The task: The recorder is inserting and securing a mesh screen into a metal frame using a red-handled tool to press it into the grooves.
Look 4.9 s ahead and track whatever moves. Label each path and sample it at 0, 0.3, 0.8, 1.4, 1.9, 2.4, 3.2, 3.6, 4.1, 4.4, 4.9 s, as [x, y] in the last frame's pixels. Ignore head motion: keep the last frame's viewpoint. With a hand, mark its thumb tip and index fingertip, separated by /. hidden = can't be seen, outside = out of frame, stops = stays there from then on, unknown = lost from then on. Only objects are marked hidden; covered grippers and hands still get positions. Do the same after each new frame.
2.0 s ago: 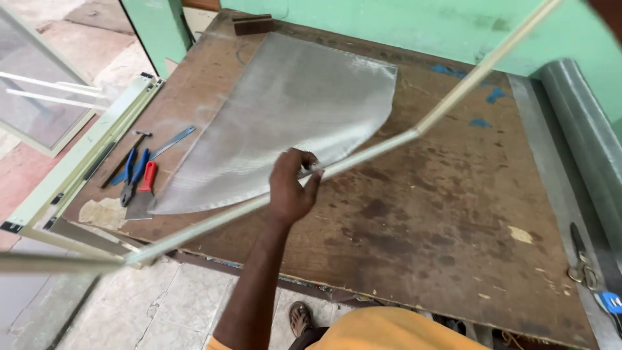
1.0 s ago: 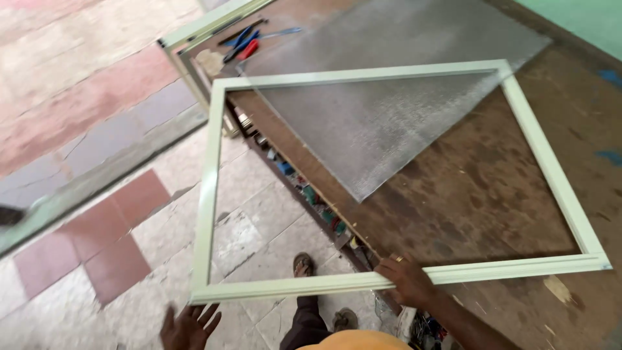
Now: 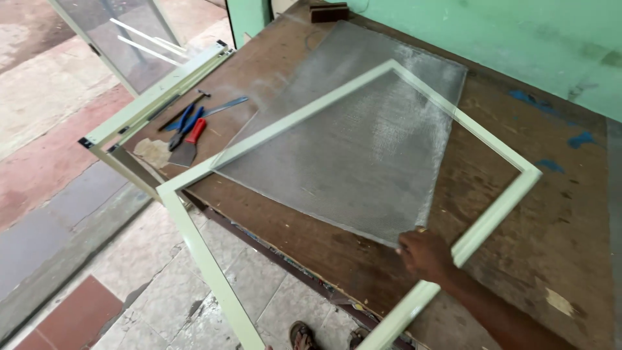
pale green metal window frame: [340, 214] [377, 162] [404, 145] [402, 136] [409, 152] stops
cut sheet of wire mesh: [360, 136] [380, 146] [377, 148] [389, 143] [367, 186] [386, 162] [393, 159] [397, 156] [393, 168] stops
left hand: [255, 331]/[242, 332] [319, 296]/[298, 291] [346, 251]/[334, 227] [345, 244]/[352, 233] [371, 247]/[374, 251] [322, 211]/[316, 194] [263, 165]/[259, 157] [280, 138]/[283, 127] [268, 164]/[265, 157] [257, 176]/[257, 169] [271, 176]/[270, 164]
right hand: [400, 251]/[406, 249] [426, 273]/[430, 272] [413, 280]/[416, 278] [420, 277]/[421, 274] [446, 325]/[431, 312] [428, 310]/[425, 303] [435, 313]/[432, 308] [433, 308]/[431, 307] [444, 311]/[452, 297] [445, 304]/[451, 292] [490, 293]/[506, 281]

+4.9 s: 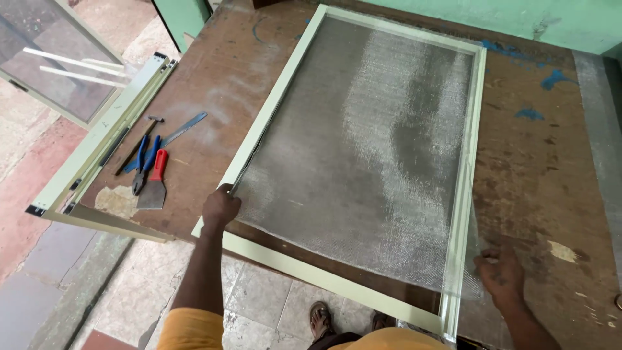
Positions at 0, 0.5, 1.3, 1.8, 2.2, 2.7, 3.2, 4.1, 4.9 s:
pale green metal window frame: [358, 154] [358, 154] [358, 154] [358, 154] [399, 206] [408, 207] [414, 209] [366, 160] [269, 154]
cut sheet of wire mesh: [364, 151] [383, 151] [363, 143] [354, 188] [363, 208] [374, 207] [376, 210] [368, 163] [333, 158]
red-handled scraper: [155, 180] [155, 180] [155, 180] [155, 180] [155, 180] [155, 180] [155, 180] [155, 180] [204, 226]
left hand: [236, 201]/[231, 187] [247, 210]/[239, 205] [238, 177]/[226, 158] [394, 290]/[394, 281] [401, 318]/[403, 294] [418, 310]/[414, 281] [421, 311]/[421, 284] [380, 309]/[366, 268] [380, 293]/[375, 285]
right hand: [479, 258]/[491, 241] [500, 238]/[511, 209] [439, 258]/[449, 238] [458, 290]/[448, 289] [471, 306]/[465, 312] [478, 294]/[468, 297] [476, 306]/[467, 303] [441, 316]/[446, 307] [171, 199]/[159, 191]

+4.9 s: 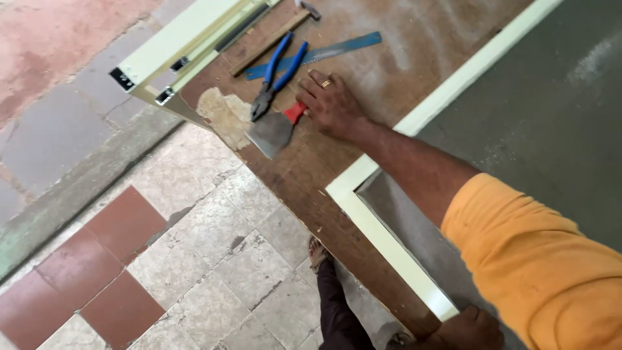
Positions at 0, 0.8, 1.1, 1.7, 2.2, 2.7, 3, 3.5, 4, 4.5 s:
pale green metal window frame: [520, 151] [499, 197] [498, 196] [496, 208] [503, 210] [500, 219] [502, 217] [501, 220] [506, 228] [507, 232]
cut sheet of wire mesh: [525, 151] [525, 208] [539, 218] [536, 229] [539, 230] [528, 233] [528, 229] [529, 234] [529, 239] [535, 246]
red-handled scraper: [287, 120] [592, 315] [574, 325] [548, 315] [542, 311] [525, 296] [528, 304] [493, 261] [502, 289] [523, 290]
left hand: [491, 341]/[487, 326] outside/[499, 299] outside/[500, 301] outside/[506, 306] outside/[504, 306] outside/[502, 307] outside/[500, 303] [481, 325]/[476, 275] [484, 328]/[473, 281] [471, 314]/[474, 270]
right hand: [308, 113]/[299, 95] outside outside outside/[604, 336] outside/[603, 333] [605, 314]/[573, 313] [609, 331]/[579, 326] [563, 275]/[538, 275] [567, 313]/[543, 305] [590, 311]/[564, 307]

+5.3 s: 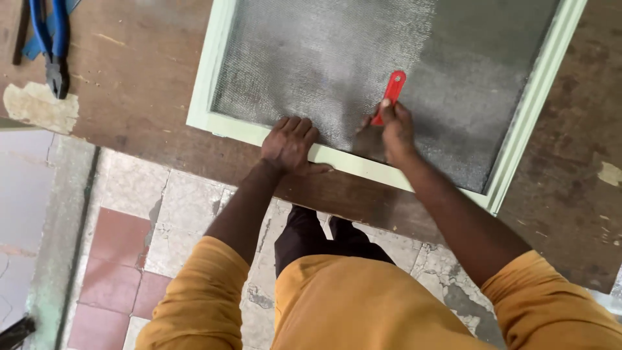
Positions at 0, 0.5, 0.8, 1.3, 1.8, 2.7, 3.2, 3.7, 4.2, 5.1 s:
pale green metal window frame: [379, 78] [414, 86] [411, 91] [401, 86] [400, 85] [401, 79] [401, 75] outside outside [363, 34]
cut sheet of wire mesh: [379, 76] [414, 84] [411, 89] [401, 84] [400, 83] [401, 77] [402, 73] outside outside [363, 34]
red-handled scraper: [382, 115] [400, 174] [397, 182] [396, 168] [326, 109] [349, 128] [413, 127] [505, 140] [435, 188] [352, 196]
left hand: [330, 167]/[309, 133] [328, 151]/[330, 143] [303, 144]/[309, 148] [303, 175]/[287, 141] [309, 178]/[287, 144] [313, 181]/[294, 143] [312, 179]/[295, 143] [263, 151]/[232, 134] [245, 125]/[198, 103] [201, 122]/[184, 93]
right hand: [385, 98]/[376, 110] [411, 153]/[399, 163] [404, 162]/[392, 174] [407, 150]/[394, 160] [332, 83]/[321, 99] [355, 123]/[344, 125] [422, 109]/[407, 120] [486, 144]/[503, 147] [421, 193]/[439, 191] [345, 198]/[358, 180]

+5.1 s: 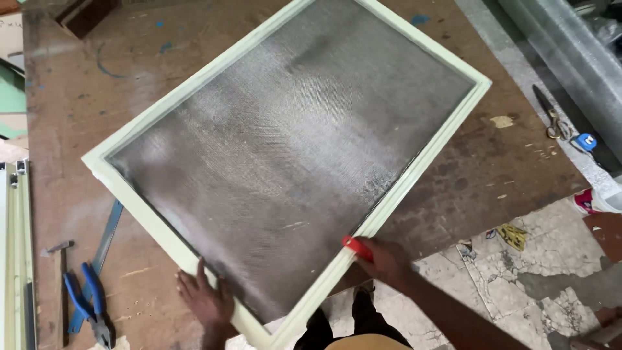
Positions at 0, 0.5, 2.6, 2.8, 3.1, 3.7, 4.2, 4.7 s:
pale green metal window frame: [292, 146] [305, 151] [273, 164] [288, 150] [296, 156] [297, 159] [308, 152] [292, 162]
cut sheet of wire mesh: [292, 146] [305, 151] [273, 164] [288, 150] [296, 156] [297, 159] [308, 152] [292, 162]
red-handled scraper: [362, 251] [341, 252] [202, 246] [189, 259] [217, 235] [241, 228] [236, 237] [261, 230]
left hand: [220, 271]/[198, 259] [196, 241]/[183, 229] [306, 256]/[298, 241] [285, 243]/[291, 232] [283, 245]/[292, 234] [318, 242]/[320, 232] [359, 229]/[353, 218] [366, 234]/[355, 218]
right hand: [357, 256]/[357, 236] [339, 258]/[345, 243] [200, 220]/[205, 238] [192, 240]/[199, 250] [217, 206]/[220, 222] [243, 202]/[244, 217] [246, 225]/[249, 233] [262, 217]/[266, 225]

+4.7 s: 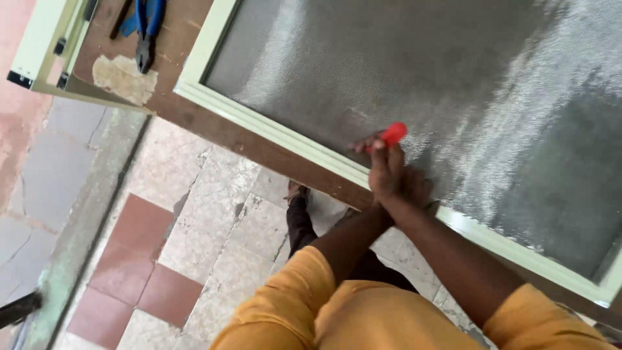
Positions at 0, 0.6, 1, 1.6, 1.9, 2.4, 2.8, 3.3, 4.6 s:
pale green metal window frame: [432, 97] [423, 97] [399, 90] [409, 102] [424, 100] [421, 103] [419, 104] [430, 104] [438, 110]
cut sheet of wire mesh: [432, 97] [423, 97] [399, 90] [409, 102] [424, 100] [421, 103] [419, 104] [431, 105] [438, 110]
red-handled scraper: [385, 139] [426, 149] [444, 145] [463, 152] [482, 164] [501, 162] [614, 182] outside [615, 205]
left hand: [434, 214]/[435, 194] [453, 211]/[447, 209] [471, 234]/[463, 228] [502, 245]/[498, 226] [499, 241]/[495, 225] [522, 245]/[514, 231] [523, 249]/[520, 229] [527, 241]/[523, 235] [517, 255]/[501, 224]
right hand: [389, 127]/[377, 135] [423, 137]/[408, 147] [457, 116]/[439, 137] [467, 126]/[454, 142] [465, 154]/[451, 165] [488, 149]/[478, 165] [620, 164]/[597, 168] [572, 236]/[560, 232] [605, 199]/[618, 187]

